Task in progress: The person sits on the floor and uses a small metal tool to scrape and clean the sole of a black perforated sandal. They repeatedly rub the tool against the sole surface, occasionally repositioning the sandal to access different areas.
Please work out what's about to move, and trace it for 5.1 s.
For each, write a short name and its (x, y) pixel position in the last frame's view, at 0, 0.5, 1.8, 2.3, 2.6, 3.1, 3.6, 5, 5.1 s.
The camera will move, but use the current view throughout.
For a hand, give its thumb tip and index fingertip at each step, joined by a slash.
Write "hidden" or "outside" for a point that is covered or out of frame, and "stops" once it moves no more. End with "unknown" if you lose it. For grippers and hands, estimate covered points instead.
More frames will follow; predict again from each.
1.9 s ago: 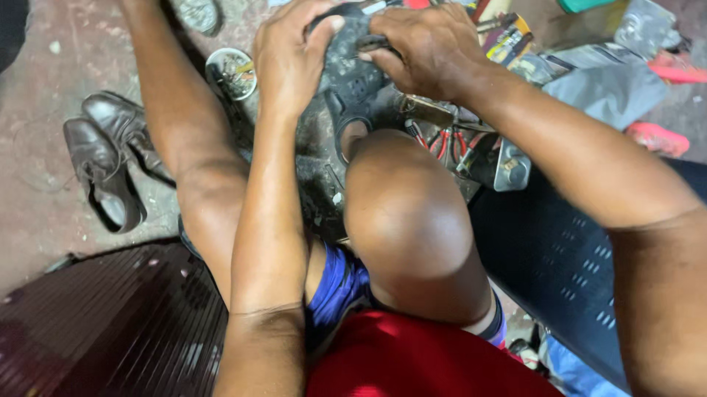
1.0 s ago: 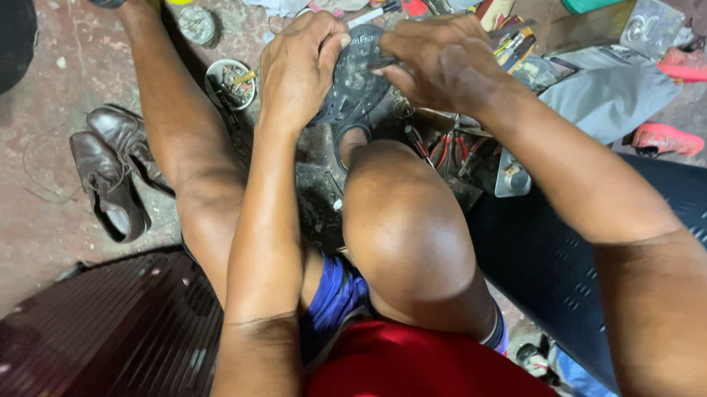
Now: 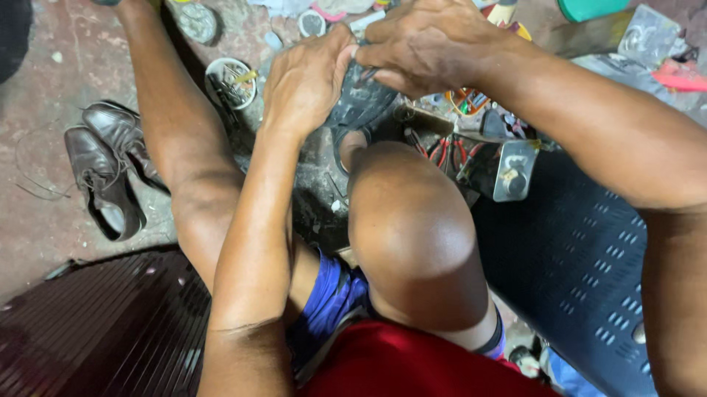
black perforated sandal: (359, 88) (359, 91) (361, 86) (358, 81) (362, 73) (347, 74) (349, 85) (344, 83) (343, 79)
thin metal scraping tool: (369, 73) (367, 73) (382, 62) (391, 54) (394, 54) (392, 80) (376, 77) (402, 62) (395, 65)
left hand: (357, 44)/(343, 41) (356, 46)/(346, 40) (356, 51)/(348, 49) (350, 49)/(349, 41) (352, 50)/(338, 39) (318, 54)/(313, 18) (327, 44)/(325, 34) (305, 29)/(304, 27) (304, 25)/(303, 22)
right hand: (385, 79)/(374, 58) (377, 83)/(360, 60) (385, 74)/(376, 50) (391, 72)/(402, 59) (386, 71)/(399, 56) (376, 88)/(394, 66) (371, 91)/(382, 72) (388, 74)/(399, 59) (388, 76)/(399, 60)

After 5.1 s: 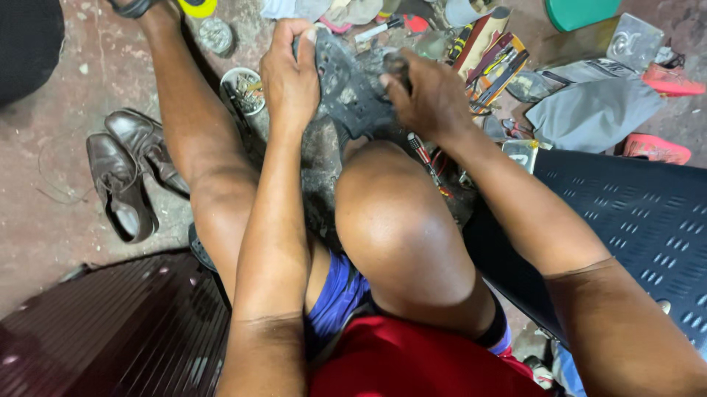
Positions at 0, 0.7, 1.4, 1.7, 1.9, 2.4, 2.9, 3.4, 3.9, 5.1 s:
black perforated sandal: (346, 79) (347, 92) (348, 92) (350, 96) (348, 89) (350, 89) (345, 94) (347, 102) (347, 93) (347, 93)
thin metal scraping tool: (394, 66) (372, 80) (372, 84) (377, 88) (374, 76) (388, 80) (371, 76) (374, 90) (381, 80) (397, 79)
left hand: (310, 29)/(310, 27) (333, 44)/(307, 47) (332, 41)/(309, 33) (330, 44)/(308, 35) (331, 47)/(308, 43) (338, 44)/(312, 34) (330, 47)/(318, 41) (331, 41)/(317, 35) (332, 46)/(315, 45) (336, 45)/(322, 37)
right hand: (388, 76)/(399, 62) (371, 92)/(378, 69) (367, 93)/(373, 70) (372, 88)/(378, 67) (372, 95)/(377, 74) (379, 90)/(389, 70) (371, 95)/(377, 76) (373, 92)/(373, 71) (383, 90)/(384, 72) (385, 93)/(385, 73)

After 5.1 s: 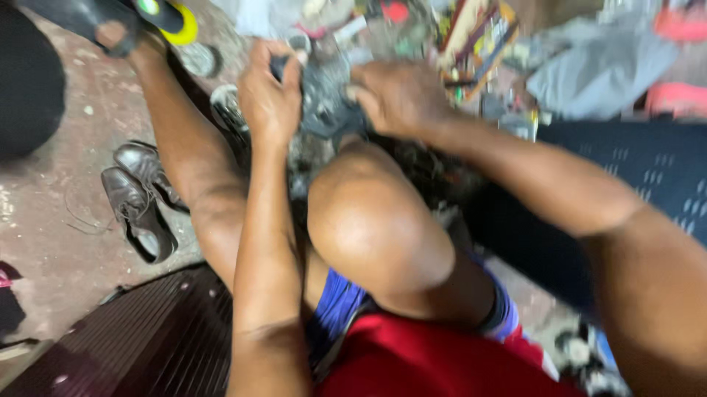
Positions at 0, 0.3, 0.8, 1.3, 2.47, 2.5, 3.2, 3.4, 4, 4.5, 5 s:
thin metal scraping tool: (368, 80) (372, 79) (350, 72) (358, 83) (346, 82) (349, 82) (343, 92) (347, 86) (358, 102) (347, 81) (348, 77)
left hand: (302, 57)/(288, 52) (313, 54)/(287, 57) (307, 47)/(288, 49) (310, 42)/(285, 36) (327, 44)/(313, 27) (327, 46)/(315, 28) (327, 51)/(308, 37) (327, 52)/(310, 38) (314, 36)/(298, 28) (316, 53)/(286, 54) (311, 50)/(287, 43)
right hand: (357, 95)/(355, 76) (365, 89)/(377, 76) (345, 84)/(353, 63) (348, 91)/(352, 68) (353, 100)/(352, 80) (352, 101)/(354, 82) (351, 102)/(341, 79) (355, 100)/(344, 80) (352, 102)/(355, 85) (345, 93)/(352, 76) (346, 95)/(351, 76)

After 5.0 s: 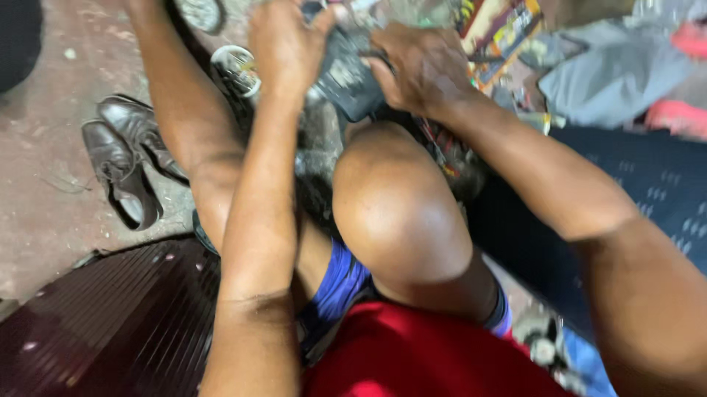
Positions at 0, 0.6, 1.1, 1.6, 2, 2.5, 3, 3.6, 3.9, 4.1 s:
thin metal scraping tool: (373, 54) (367, 66) (373, 75) (372, 69) (385, 77) (376, 68) (371, 57) (371, 66) (362, 58) (360, 68)
left hand: (338, 20)/(313, 8) (344, 28)/(318, 16) (337, 15)/outside (342, 26)/(322, 13) (341, 21)/(321, 7) (346, 22)/(317, 14) (347, 24)/(326, 15) (330, 29)/outside (334, 17)/outside (331, 22)/outside
right hand: (368, 73)/(376, 54) (373, 84)/(377, 63) (373, 76)/(368, 53) (377, 87)/(374, 67) (381, 89)/(380, 70) (373, 75)/(378, 55) (370, 77)/(380, 60) (364, 73)/(376, 56) (361, 66)/(365, 38) (361, 75)/(365, 51)

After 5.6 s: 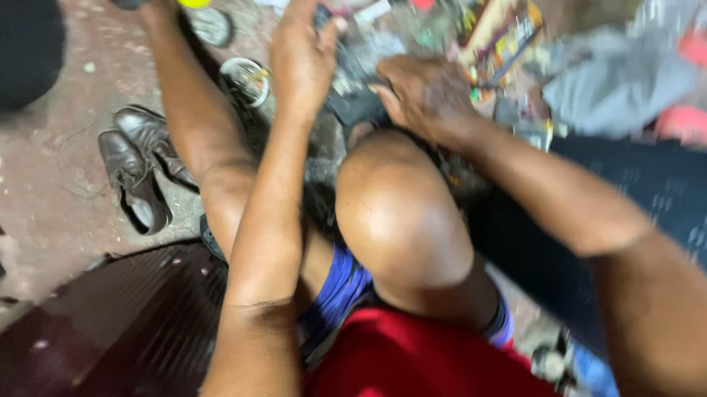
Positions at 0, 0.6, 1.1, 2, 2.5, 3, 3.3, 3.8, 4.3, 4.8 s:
black perforated sandal: (347, 84) (351, 87) (343, 88) (345, 83) (329, 83) (336, 71) stops
thin metal scraping tool: (378, 81) (387, 82) (366, 71) (392, 78) (405, 82) (413, 119) (431, 127) (419, 140) hidden hidden
left hand: (332, 27)/(317, 7) (337, 24)/outside (338, 30)/(325, 6) (335, 21)/outside (321, 32)/outside (276, 29)/outside (254, 30)/(234, 2) (262, 64)/(250, 47) (250, 70)/(241, 57) (255, 72)/(248, 57)
right hand: (372, 88)/(376, 67) (378, 82)/(383, 66) (377, 85)/(380, 60) (381, 108)/(382, 94) (383, 87)/(410, 90) (418, 125)/(429, 119) (430, 140)/(433, 132) (416, 142)/(420, 138) (407, 162)/(409, 160) (410, 170)/(406, 160)

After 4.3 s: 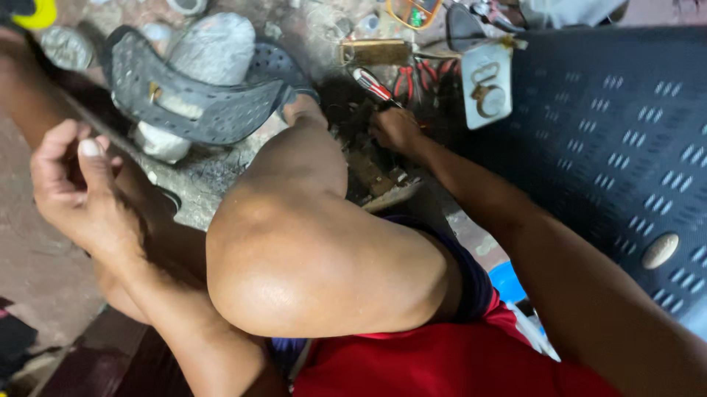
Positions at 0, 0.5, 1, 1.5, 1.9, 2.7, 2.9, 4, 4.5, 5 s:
small clear glass bottle: outside outside outside outside outside outside outside outside outside (347, 16)
small grey cloth scrap: hidden hidden hidden hidden hidden (386, 88) (383, 86) (338, 57) hidden hidden
left hand: (88, 147)/(70, 135) (98, 144)/(80, 130) (111, 146)/(93, 133) (138, 152)/(117, 139) (174, 190)/(169, 176) (372, 84)/(375, 69) (368, 80)/(371, 64) (350, 56)/(336, 34) (357, 44)/(321, 1) (356, 55)/(334, 18)
right hand: (373, 134)/(376, 130) (378, 144)/(371, 133) (384, 153)/(369, 129) (370, 149)/(372, 137) (395, 145)/(396, 139) (385, 102)/(392, 94) (383, 98)/(385, 98) (367, 2)/outside (379, 9)/outside outside

